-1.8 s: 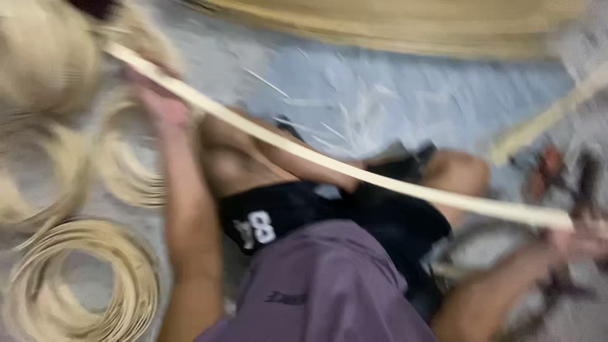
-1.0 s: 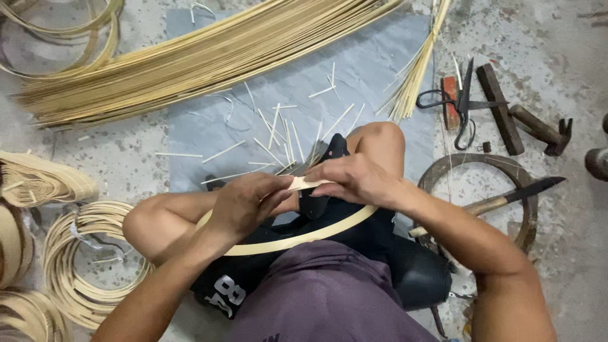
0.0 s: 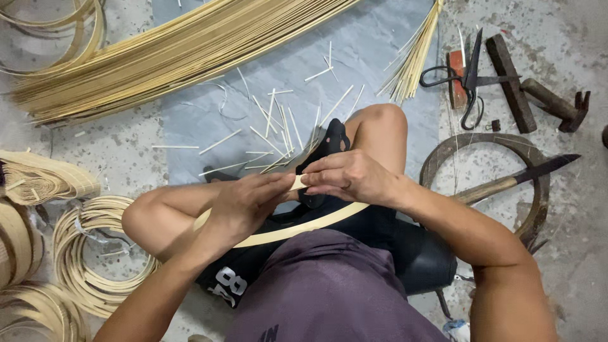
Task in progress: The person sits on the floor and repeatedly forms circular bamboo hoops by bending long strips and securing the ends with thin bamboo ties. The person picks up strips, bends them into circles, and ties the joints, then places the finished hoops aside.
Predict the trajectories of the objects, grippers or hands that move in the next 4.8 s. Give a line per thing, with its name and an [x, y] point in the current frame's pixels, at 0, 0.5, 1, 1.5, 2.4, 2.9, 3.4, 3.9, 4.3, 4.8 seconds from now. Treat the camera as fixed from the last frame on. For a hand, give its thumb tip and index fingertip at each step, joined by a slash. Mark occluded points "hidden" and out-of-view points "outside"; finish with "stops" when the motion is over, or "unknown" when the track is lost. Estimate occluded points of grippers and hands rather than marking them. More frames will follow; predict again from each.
wide flat bamboo hoop strip: [290, 232] [318, 226] [325, 224] [323, 220] [327, 230] [320, 227] [324, 230] [323, 221] [303, 227] [302, 235]
thin bamboo tie: hidden hidden hidden [441, 56] [451, 111] [491, 100] [487, 64] [438, 142] [358, 269] [336, 276]
thin bamboo tie: hidden hidden hidden hidden hidden hidden [468, 83] [473, 79] [482, 71] [482, 71]
left hand: [285, 198]/[289, 178] [282, 187]/[286, 172] [283, 185]/[286, 174] [285, 186]/[290, 169] [270, 189]/[271, 176] [277, 187]/[279, 170] [274, 188]/[275, 173] [267, 198]/[271, 180] [283, 204]/[295, 180] [288, 199]/[297, 178]
right hand: [311, 192]/[305, 179] [401, 93]/[393, 83] [432, 77]/[432, 82] [436, 93]/[435, 95] [437, 153]/[434, 143] [472, 180]/[468, 173] [445, 125]/[437, 133] [448, 131]/[448, 136] [331, 221]/[334, 215] [313, 222]/[309, 210]

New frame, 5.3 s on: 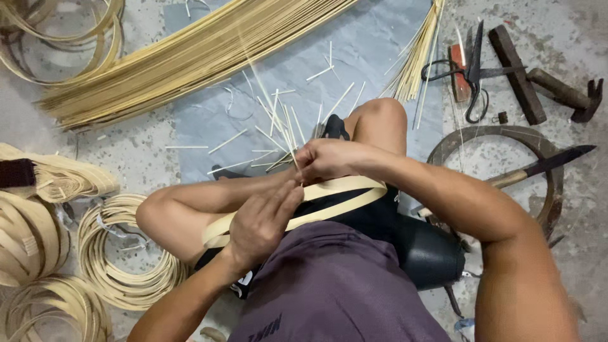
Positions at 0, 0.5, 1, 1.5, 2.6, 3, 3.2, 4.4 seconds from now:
wide flat bamboo hoop strip: [309, 219] [298, 230] [290, 228] [290, 227] [305, 224] [287, 235] [308, 223] [289, 238]
thin bamboo tie: [271, 109] [287, 151] [285, 149] [305, 213] [268, 149] [306, 237] [285, 168] [300, 246]
left hand: [283, 205]/[293, 184] [277, 185]/[282, 173] [276, 191]/[285, 172] [280, 194]/[290, 173] [296, 200]/[293, 180] [293, 185]/[291, 167] [296, 201]/[287, 180] [296, 186]/[295, 174]
right hand: [295, 178]/[304, 180] [307, 182]/[291, 172] [308, 188]/[292, 176] [311, 220]/[296, 209] [276, 160]/[278, 160] [310, 197]/[299, 186] [283, 165]/[277, 160] [307, 219]/[290, 208]

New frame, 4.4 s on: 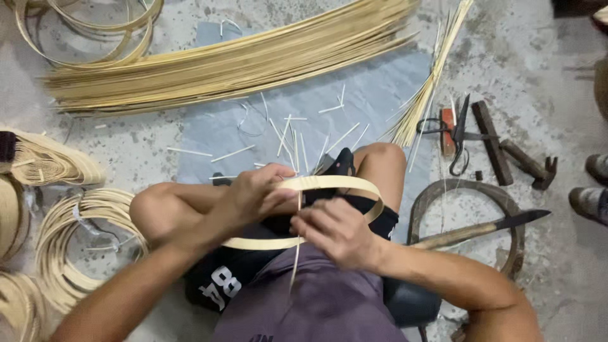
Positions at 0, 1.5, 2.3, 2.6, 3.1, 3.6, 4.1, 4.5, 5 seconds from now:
wide flat bamboo hoop strip: [277, 244] [275, 249] [262, 93] [250, 136] [241, 135] [246, 143] [251, 95] [286, 116] [287, 237]
thin bamboo tie: [297, 247] [253, 161] [265, 169] [277, 184] [277, 204] [281, 179] [264, 163] hidden hidden
left hand: [294, 194]/[293, 184] [244, 147]/[248, 145] [254, 179]/[258, 175] [262, 187]/[263, 187] [272, 200]/[274, 207] [260, 176]/[256, 168] [260, 142]/[278, 140] [262, 158]/[274, 144] [222, 114]/[209, 126]
right hand: [307, 223]/[296, 209] [273, 188]/[263, 180] [273, 174]/[268, 157] [284, 184]/[275, 175] [282, 193]/[280, 184] [304, 182]/[301, 171] [313, 161]/[312, 141] [306, 181]/[307, 169] [361, 118]/[354, 94]

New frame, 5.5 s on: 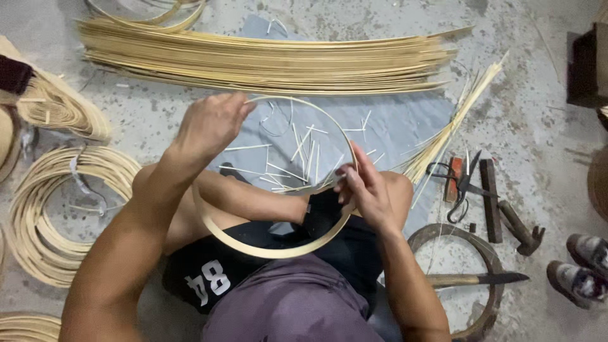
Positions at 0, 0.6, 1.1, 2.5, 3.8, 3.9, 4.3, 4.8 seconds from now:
wide flat bamboo hoop strip: [274, 254] [279, 235] [277, 228] [267, 189] [270, 205] [268, 206] outside outside
left hand: [253, 107]/[238, 105] [271, 103]/[261, 68] [249, 135]/[253, 112] [220, 130]/[207, 91] [214, 151]/[205, 114] [212, 150]/[206, 116] [141, 54]/[162, 53] [238, 100]/[242, 102]
right hand: [351, 174]/[352, 149] [364, 168]/[364, 147] [336, 103]/[348, 91] [365, 136]/[374, 111] [365, 152]/[370, 127] [364, 152]/[369, 127] [370, 156]/[371, 144] [365, 156]/[366, 146]

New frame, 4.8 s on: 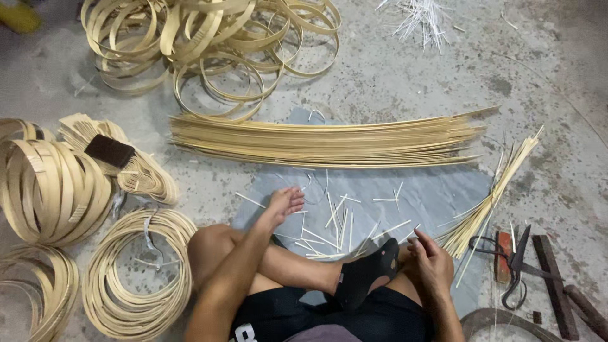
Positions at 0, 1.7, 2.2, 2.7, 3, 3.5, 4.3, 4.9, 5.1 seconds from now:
wide flat bamboo hoop strip: hidden [311, 239] [338, 267] [307, 316] [329, 322] [340, 319] [338, 315] [355, 327] [354, 338]
left hand: [295, 184]/[298, 186] [225, 228]/[226, 223] [129, 217]/[141, 202] unknown
right hand: [415, 240]/[416, 230] [480, 268]/[482, 256] unknown

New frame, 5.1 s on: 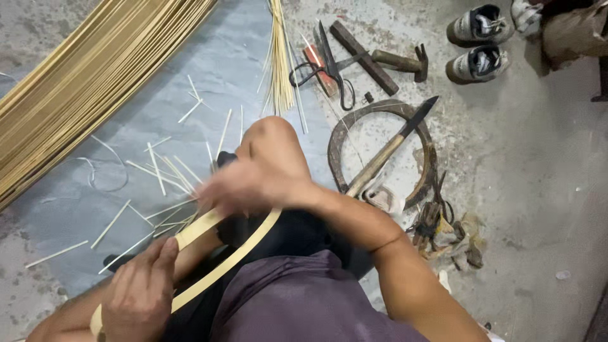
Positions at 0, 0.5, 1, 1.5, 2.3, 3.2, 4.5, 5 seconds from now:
wide flat bamboo hoop strip: [223, 269] [209, 272] [181, 288] [198, 261] [190, 276] [193, 269] [196, 273] [178, 300]
thin bamboo tie: [296, 85] [282, 151] [248, 302] [174, 225] [216, 306] [149, 236] [209, 332] [177, 296]
left hand: [166, 258]/[168, 234] [161, 262]/[157, 237] [159, 274]/[155, 240] [172, 273]/[171, 247] [166, 273]/[168, 241] [172, 266]/[165, 249] [179, 251]/[165, 243] [160, 256]/[171, 242]
right hand: [241, 189]/[227, 184] [289, 141]/[294, 146] [207, 265]/[192, 259] [171, 214]/[182, 216] [219, 268]/[206, 267] [143, 229]/[146, 238] [168, 253]/[159, 252] [192, 255]/[165, 257]

